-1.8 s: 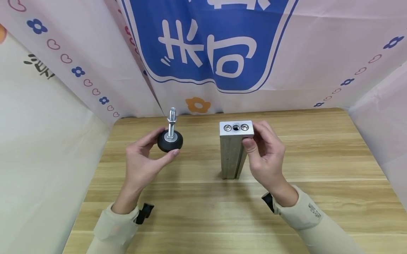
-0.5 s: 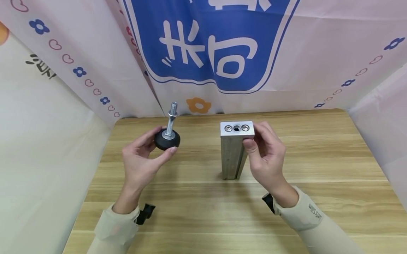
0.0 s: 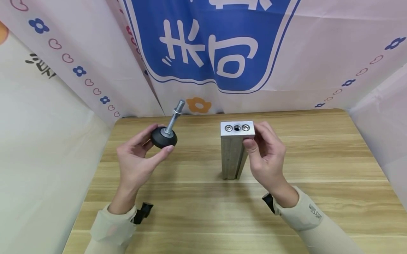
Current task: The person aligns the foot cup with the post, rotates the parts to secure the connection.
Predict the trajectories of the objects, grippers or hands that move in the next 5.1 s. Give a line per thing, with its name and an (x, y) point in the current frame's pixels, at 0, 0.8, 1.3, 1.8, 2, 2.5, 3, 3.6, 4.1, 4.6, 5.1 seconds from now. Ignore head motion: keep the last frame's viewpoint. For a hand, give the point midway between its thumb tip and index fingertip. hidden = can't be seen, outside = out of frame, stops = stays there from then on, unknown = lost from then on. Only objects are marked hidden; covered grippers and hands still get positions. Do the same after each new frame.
black leveling foot cup with threaded stem: (167, 133) (162, 129) (159, 123) (159, 121) (158, 120) (157, 115) (167, 108) (180, 96) (191, 88) (204, 83) (220, 82)
left hand: (158, 136) (152, 129) (147, 124) (145, 119) (146, 116) (149, 108) (158, 101) (172, 90) (182, 82) (196, 77) (211, 77)

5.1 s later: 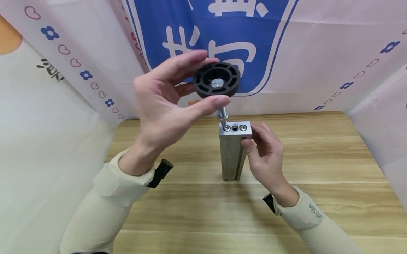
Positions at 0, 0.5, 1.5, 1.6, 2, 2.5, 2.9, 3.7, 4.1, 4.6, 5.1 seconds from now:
black leveling foot cup with threaded stem: (218, 85) (231, 87) (237, 92) (237, 91) (238, 92) (240, 92) (239, 91) stops
left hand: (209, 80) (223, 82) (230, 89) (230, 89) (230, 86) (228, 85) (226, 86) (231, 91) (231, 90) (226, 87) (225, 85)

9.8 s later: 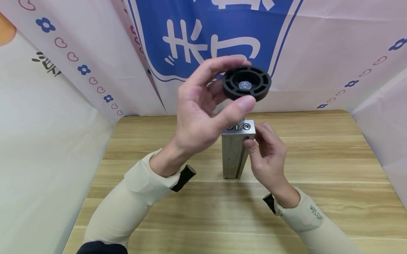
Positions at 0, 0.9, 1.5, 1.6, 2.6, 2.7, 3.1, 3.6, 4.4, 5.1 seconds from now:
left hand: (238, 83) (238, 82) (232, 79) (235, 80) (237, 82) (235, 81) (236, 81) (238, 78) (231, 75) (236, 76)

